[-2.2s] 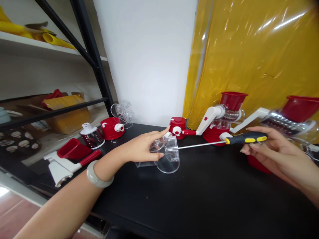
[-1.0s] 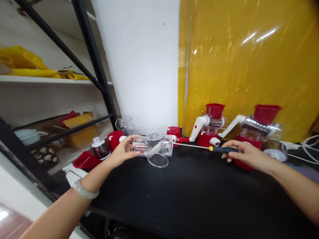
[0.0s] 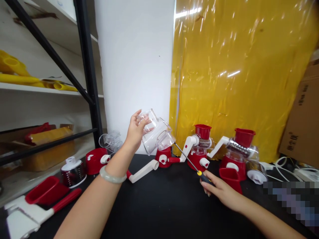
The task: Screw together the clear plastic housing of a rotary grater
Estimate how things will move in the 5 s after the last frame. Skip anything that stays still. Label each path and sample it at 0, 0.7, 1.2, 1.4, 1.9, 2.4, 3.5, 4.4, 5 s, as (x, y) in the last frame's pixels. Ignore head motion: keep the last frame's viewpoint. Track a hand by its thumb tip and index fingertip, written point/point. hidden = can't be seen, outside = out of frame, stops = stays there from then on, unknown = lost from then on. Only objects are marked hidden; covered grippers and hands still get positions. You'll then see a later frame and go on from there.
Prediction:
clear plastic grater housing: (156, 133) (154, 135) (156, 135) (156, 135) (157, 136) (158, 136) (152, 132) (149, 131) (149, 131)
black and yellow screwdriver: (200, 175) (204, 174) (203, 175) (202, 175) (202, 175) (201, 177) (196, 175) (196, 170) (198, 166)
left hand: (148, 117)/(141, 112) (146, 119)/(140, 116) (146, 118)/(141, 117) (147, 118)/(141, 116) (149, 119)/(143, 116) (150, 120)/(143, 115) (144, 119)/(137, 112) (139, 118)/(133, 114) (139, 118)/(133, 115)
right hand: (201, 182)/(201, 184) (203, 179)/(207, 185) (201, 181)/(207, 187) (201, 181)/(207, 187) (201, 181)/(206, 188) (201, 184)/(205, 191) (199, 189)/(201, 183) (204, 177)/(199, 182) (210, 170)/(202, 170)

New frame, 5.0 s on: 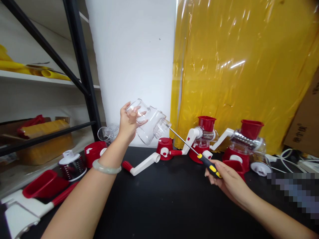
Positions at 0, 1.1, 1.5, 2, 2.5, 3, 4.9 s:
clear plastic grater housing: (149, 122) (148, 122) (148, 121) (149, 121) (150, 122) (151, 132) (158, 172)
black and yellow screwdriver: (201, 158) (202, 154) (202, 154) (203, 153) (205, 154) (213, 153) (225, 170)
left hand: (138, 107)/(131, 105) (136, 107)/(130, 105) (136, 107)/(130, 105) (136, 108)/(130, 105) (137, 108)/(131, 105) (141, 121)/(139, 115) (142, 191)/(155, 154)
right hand: (215, 162)/(206, 162) (216, 162)/(216, 171) (218, 163)/(212, 161) (220, 157)/(211, 166) (220, 157)/(213, 170) (221, 162)/(225, 159) (230, 168)/(231, 168)

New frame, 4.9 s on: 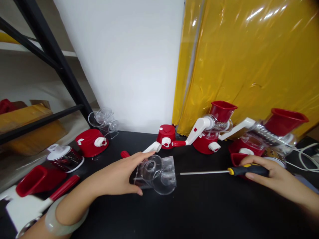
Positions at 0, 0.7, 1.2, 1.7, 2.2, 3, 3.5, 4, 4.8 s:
black and yellow screwdriver: (235, 171) (232, 166) (231, 165) (229, 165) (229, 164) (230, 163) (230, 165) (228, 166) (230, 161)
left hand: (141, 194)/(154, 152) (155, 189)/(159, 155) (156, 193)/(161, 156) (156, 192)/(161, 156) (156, 194)/(161, 156) stops
right hand: (243, 172)/(243, 168) (240, 171)/(240, 165) (240, 172)/(242, 161) (247, 168)/(248, 153) (255, 156)/(244, 158) (249, 165)/(246, 157) (254, 162)/(243, 157) (248, 158)/(237, 158) (246, 165)/(248, 153)

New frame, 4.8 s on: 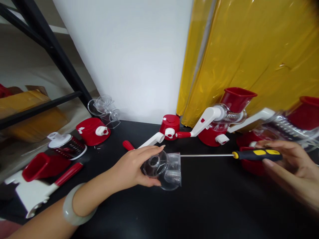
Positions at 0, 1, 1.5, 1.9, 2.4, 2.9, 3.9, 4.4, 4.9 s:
black and yellow screwdriver: (240, 155) (240, 156) (240, 155) (240, 159) (240, 159) (242, 160) (240, 158) (243, 161) (242, 162)
right hand: (260, 160)/(263, 147) (263, 158)/(265, 147) (264, 158)/(265, 149) (268, 154)/(256, 152) (270, 152)/(258, 150) (278, 153)/(260, 152) (269, 151)/(254, 153) (280, 149)/(255, 154) (278, 151)/(254, 155)

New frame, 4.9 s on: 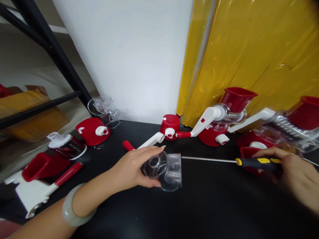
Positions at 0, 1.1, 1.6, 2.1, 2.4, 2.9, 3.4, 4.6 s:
black and yellow screwdriver: (243, 162) (246, 156) (249, 161) (243, 165) (243, 164) (237, 161) (235, 160) (236, 158)
left hand: (158, 188)/(166, 148) (158, 189)/(164, 149) (157, 177)/(160, 147) (157, 176)/(161, 146) (158, 177)/(161, 146) (157, 173)/(161, 146) stops
right hand: (279, 152)/(255, 155) (270, 159)/(268, 149) (273, 165)/(271, 156) (273, 161)/(257, 154) (263, 163)/(258, 155) (264, 158)/(255, 153) (265, 154)/(251, 155) (266, 157)/(258, 152)

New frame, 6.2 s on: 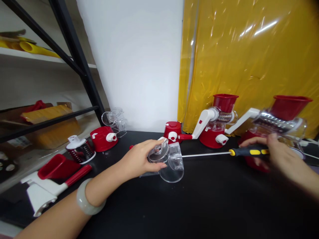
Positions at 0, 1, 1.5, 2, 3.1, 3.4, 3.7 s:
clear plastic grater housing: (166, 160) (166, 160) (166, 160) (166, 160) (164, 159) (155, 145) (158, 131)
black and yellow screwdriver: (236, 152) (236, 147) (237, 149) (236, 148) (234, 148) (223, 159) (213, 165)
left hand: (164, 166)/(165, 142) (164, 166)/(165, 142) (164, 167)/(165, 143) (164, 167)/(165, 142) (163, 165)/(164, 140) (155, 152)/(159, 126) (159, 142)/(168, 112)
right hand: (261, 131)/(242, 145) (263, 139)/(252, 132) (261, 142)/(255, 132) (261, 145)/(258, 131) (252, 142)/(246, 139) (234, 171)/(221, 156) (219, 177)/(215, 171)

